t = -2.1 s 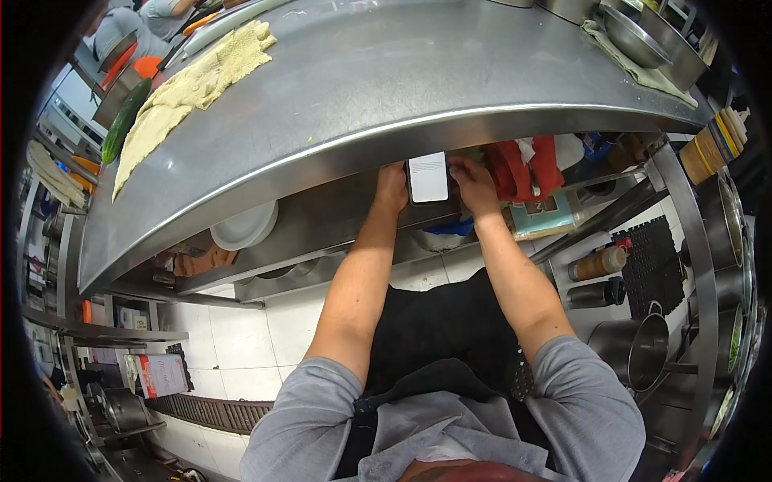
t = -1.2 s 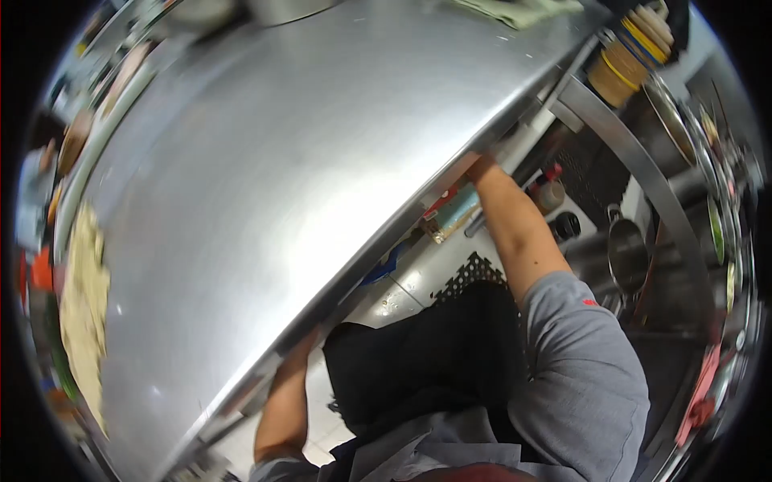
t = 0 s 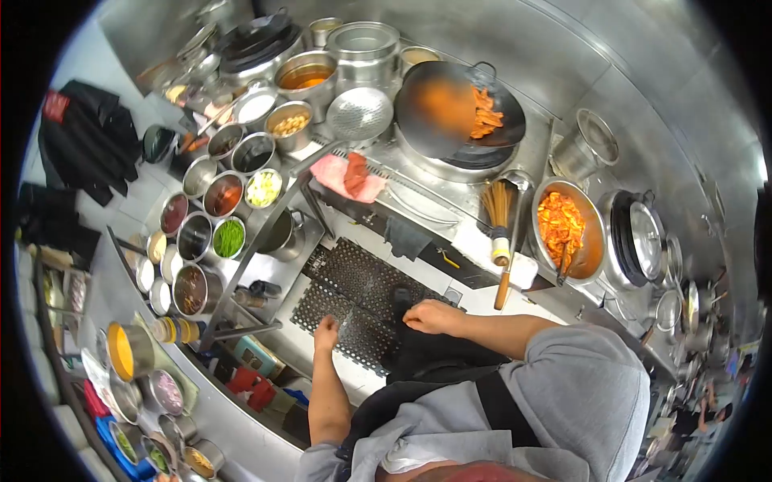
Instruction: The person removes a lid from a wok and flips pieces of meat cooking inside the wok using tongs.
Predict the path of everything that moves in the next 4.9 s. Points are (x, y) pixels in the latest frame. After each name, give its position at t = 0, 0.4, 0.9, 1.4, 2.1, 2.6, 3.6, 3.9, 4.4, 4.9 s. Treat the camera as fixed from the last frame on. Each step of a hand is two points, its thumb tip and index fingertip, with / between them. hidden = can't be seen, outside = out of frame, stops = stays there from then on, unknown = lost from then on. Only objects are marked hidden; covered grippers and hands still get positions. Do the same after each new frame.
round steel wok lid: (645, 239) (645, 239) (645, 239) (645, 239) (644, 243) (658, 238) (663, 299) (652, 298) stops
left hand: (335, 327)/(327, 319) (368, 323)/(363, 319) (462, 306)/(457, 309) (581, 345)/(580, 339) (662, 242)/(660, 234) (677, 239)/(676, 232) (676, 304)/(678, 298) (667, 309)/(669, 304) (670, 312)/(674, 305) (580, 355)/(575, 351)
right hand: (410, 323)/(406, 320) (511, 271)/(508, 267) (557, 353)/(555, 354) (580, 422)/(576, 423) (597, 439)/(595, 442) (647, 373)/(647, 369) (661, 357)/(664, 349) (661, 357)/(664, 349) (662, 356)/(667, 349) (630, 353)/(631, 345)

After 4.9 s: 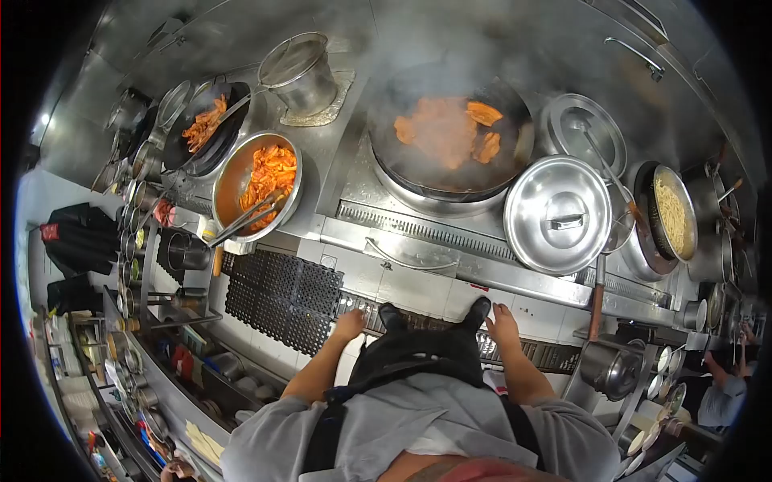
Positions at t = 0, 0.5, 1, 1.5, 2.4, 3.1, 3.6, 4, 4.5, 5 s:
metal tongs: (246, 218) (246, 218) (246, 218) (254, 212) (264, 187) (373, 152) (509, 127) (515, 120) (522, 106) (523, 111)
left hand: (364, 320)/(362, 314) (303, 319)/(300, 314) (310, 273)/(311, 270) (238, 229)/(233, 223) (257, 162)/(263, 165) (414, 188)/(404, 154) (338, 306)/(328, 300) (353, 318)/(346, 317) (335, 308)/(332, 308) (339, 318)/(338, 319)
right hand: (487, 317)/(494, 303) (478, 303)/(481, 289) (477, 311)/(482, 305) (394, 289)/(398, 276) (304, 195)/(310, 177) (405, 199)/(414, 160) (534, 144)/(537, 136) (539, 138)/(544, 130) (547, 129)/(552, 122) (547, 133)/(554, 127)

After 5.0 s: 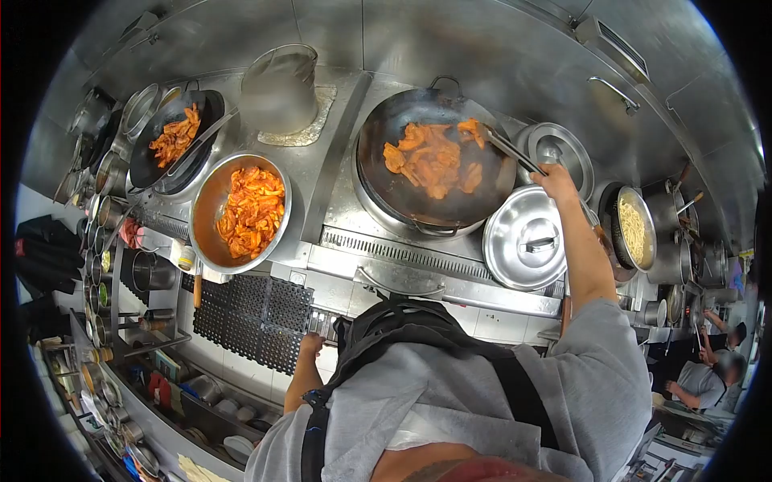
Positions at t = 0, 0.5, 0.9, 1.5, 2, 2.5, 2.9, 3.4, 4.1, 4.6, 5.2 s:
metal tongs: (511, 149) (501, 154) (472, 148) (480, 136) (477, 155) (472, 144) (470, 140) (512, 201) (497, 146) (505, 168) (490, 138)
left hand: (324, 340)/(322, 340) (324, 340)/(322, 336) (321, 348)/(318, 345) (322, 352)/(319, 351) (319, 347)/(316, 343) (328, 340)/(321, 337) (415, 320)/(427, 310) (450, 326)/(458, 318) (313, 332)/(303, 327) (334, 349)/(332, 342) (336, 336)/(329, 328)
right hand: (534, 174)/(540, 167) (522, 177)/(530, 170) (489, 167)/(497, 162) (502, 160)/(506, 146) (494, 177)/(502, 169) (493, 159)/(493, 154) (487, 159)/(492, 146) (528, 217)/(531, 195) (516, 169)/(519, 155) (525, 195)/(533, 180) (511, 162)/(519, 152)

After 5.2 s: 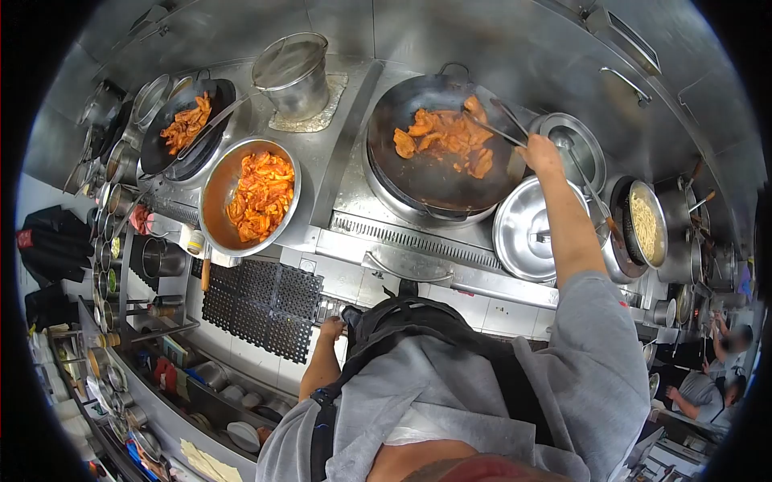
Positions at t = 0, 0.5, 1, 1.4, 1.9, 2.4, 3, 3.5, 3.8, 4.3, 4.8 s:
metal tongs: (501, 124) (480, 139) (494, 140) (493, 141) (469, 132) (462, 140) (463, 137) (471, 126) (479, 135) (494, 139) (469, 161)
left hand: (344, 322)/(336, 314) (335, 336)/(329, 331) (334, 329)/(332, 324) (329, 330)/(326, 327) (328, 324)/(325, 320) (328, 324)/(323, 320) (459, 236)/(461, 222) (439, 223)/(452, 213) stops
right hand: (521, 148)/(530, 139) (500, 153)/(503, 149) (509, 162)/(517, 158) (510, 168)/(519, 161) (490, 153)/(497, 144) (485, 164)/(488, 154) (488, 160)/(492, 149) (503, 142)/(503, 140) (504, 153)/(505, 140) (514, 161)/(519, 148) (489, 179)/(493, 172)

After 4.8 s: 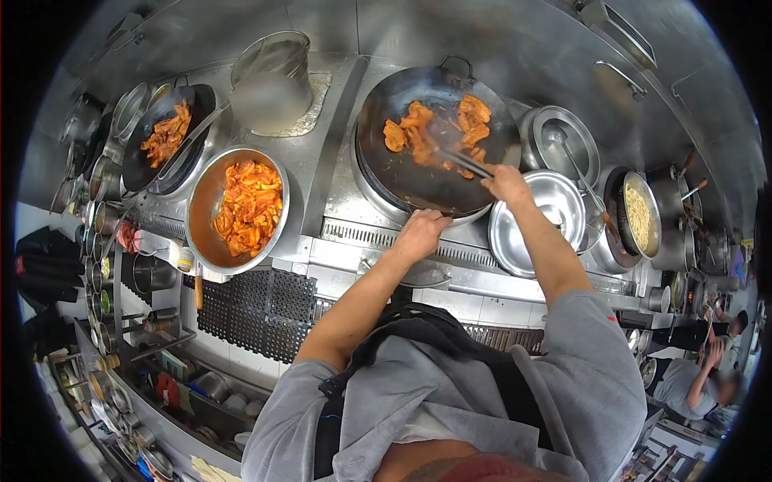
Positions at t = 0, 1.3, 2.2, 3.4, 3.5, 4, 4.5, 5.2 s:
metal tongs: (464, 163) (484, 142) (491, 137) (469, 145) (466, 143) (451, 126) (461, 119) (453, 121)
right hand: (485, 181)/(489, 173) (506, 169)/(509, 156) (510, 159)/(515, 150) (494, 168)/(498, 161) (493, 163)/(498, 152) (475, 146)/(479, 135) (482, 144)/(488, 130) (475, 142)/(479, 134)

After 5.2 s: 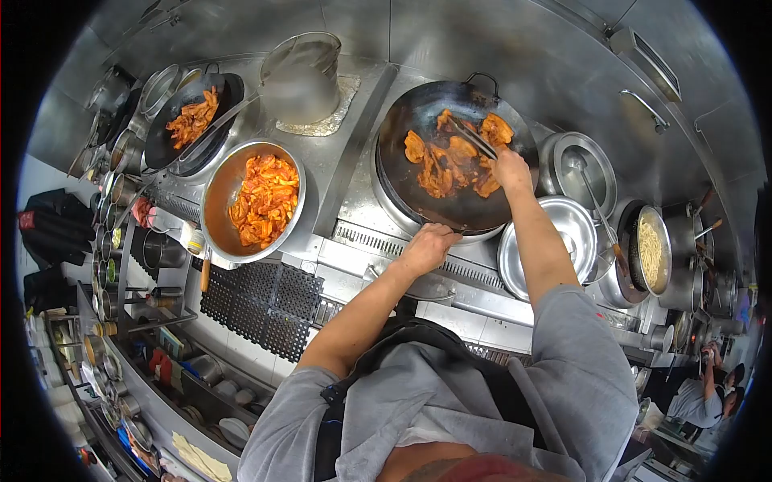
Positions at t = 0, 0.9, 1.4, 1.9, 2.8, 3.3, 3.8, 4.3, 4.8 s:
metal tongs: (474, 139) (501, 178) (511, 160) (500, 192) (451, 171) (501, 160) (519, 190) (466, 164) (479, 199)
right hand: (493, 162)/(498, 154) (517, 201)/(522, 188) (530, 189)/(534, 174) (524, 219)/(529, 206) (476, 198)/(482, 185) (517, 186)/(522, 173) (531, 221)/(540, 210) (490, 188)/(496, 180) (498, 222)/(503, 212)

